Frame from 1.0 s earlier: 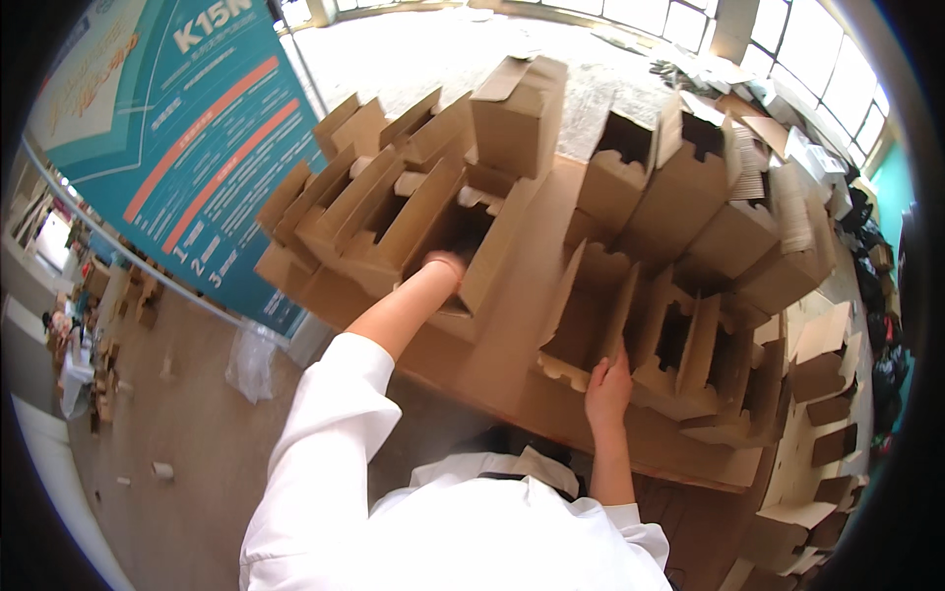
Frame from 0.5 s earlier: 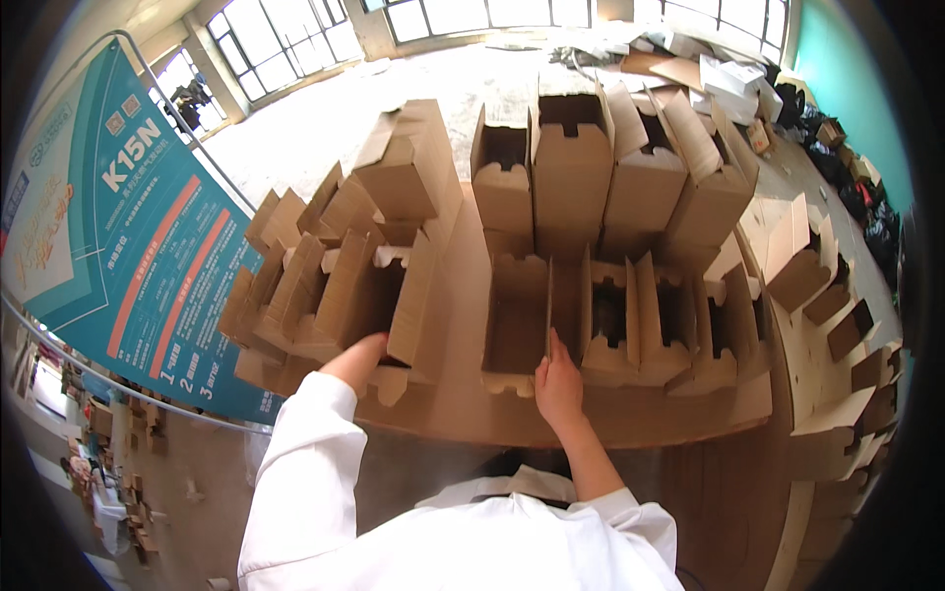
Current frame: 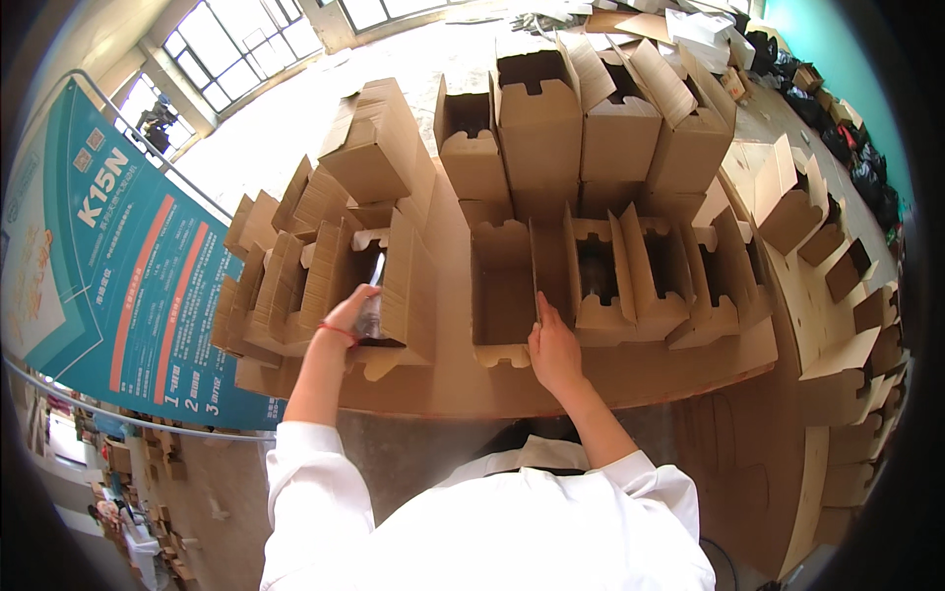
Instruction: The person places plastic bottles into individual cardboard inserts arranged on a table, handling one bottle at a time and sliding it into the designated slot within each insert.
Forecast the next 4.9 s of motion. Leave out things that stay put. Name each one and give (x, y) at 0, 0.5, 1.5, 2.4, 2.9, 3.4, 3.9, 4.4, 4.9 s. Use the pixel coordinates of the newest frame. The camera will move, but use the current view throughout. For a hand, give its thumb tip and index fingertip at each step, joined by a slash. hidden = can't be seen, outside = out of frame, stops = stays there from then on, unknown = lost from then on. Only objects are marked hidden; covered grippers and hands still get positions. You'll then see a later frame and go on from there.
clear plastic bottle with green cap: (369, 307) (499, 324) (509, 292) hidden hidden hidden hidden hidden hidden
small cardboard box: (506, 293) (506, 293) (505, 301) (501, 290) (501, 289) (538, 277) stops
brown cardboard box with flaps: (376, 290) (376, 290) (376, 290) (376, 290) (376, 290) (376, 290) (390, 284) (462, 287) (456, 292)
brown cardboard box with flaps: (295, 290) (295, 290) (295, 290) (295, 290) (295, 290) (295, 290) (295, 290) (295, 290) (316, 303)
left hand: (376, 285)/(389, 293) (500, 321)/(484, 288) (506, 285)/(507, 248) (522, 270)/(521, 242) (490, 303)/(480, 285) (506, 301)/(494, 282) (436, 315)/(429, 328) (432, 326)/(429, 323) (337, 312)/(336, 318)
right hand: (537, 329)/(544, 293) (535, 330)/(541, 299) (506, 364)/(509, 315) (489, 357)/(498, 320) (492, 356)/(504, 320) (532, 338)/(538, 310) (531, 331)/(539, 304) (534, 329)/(541, 300) (545, 322)/(551, 297)

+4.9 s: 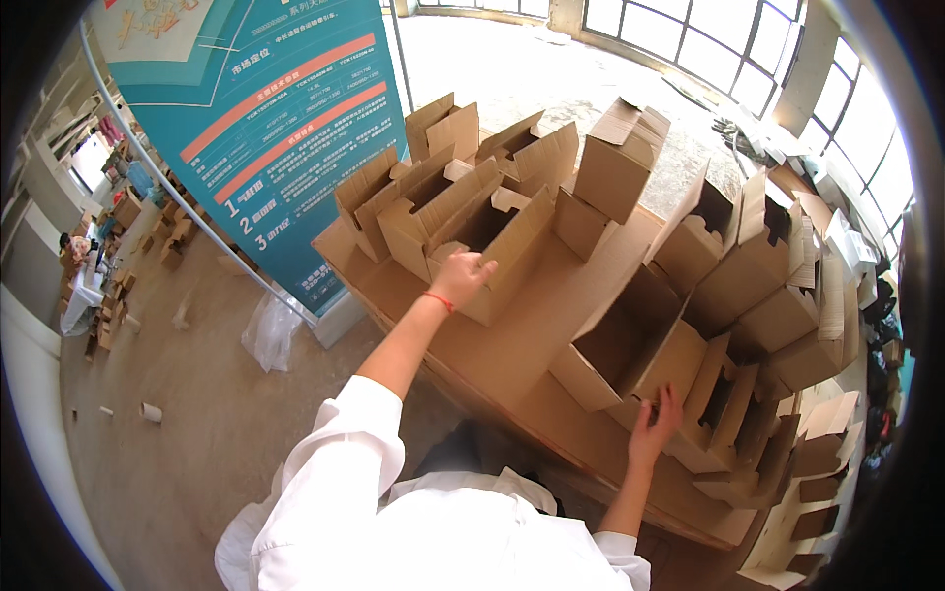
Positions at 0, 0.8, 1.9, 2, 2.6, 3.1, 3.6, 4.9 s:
clear plastic bottle with green cap: hidden hidden (513, 292) (513, 292) (577, 300) (601, 344) (579, 352) hidden
brown cardboard box with flaps: (489, 247) (505, 264) (519, 286) (520, 285) (514, 268) stops
left hand: (495, 267)/(483, 270) (480, 311)/(486, 291) (498, 313)/(500, 282) (503, 313)/(504, 278) (606, 310)/(605, 264) (621, 360)/(624, 308) (593, 349)/(572, 321) (614, 300)/(629, 277)
right hand: (648, 403)/(665, 388) (468, 332)/(486, 303) (467, 363)/(470, 334) (467, 363)/(471, 333) (630, 365)/(672, 343) (627, 403)/(653, 363) (615, 403)/(633, 369) (566, 376)/(598, 346)

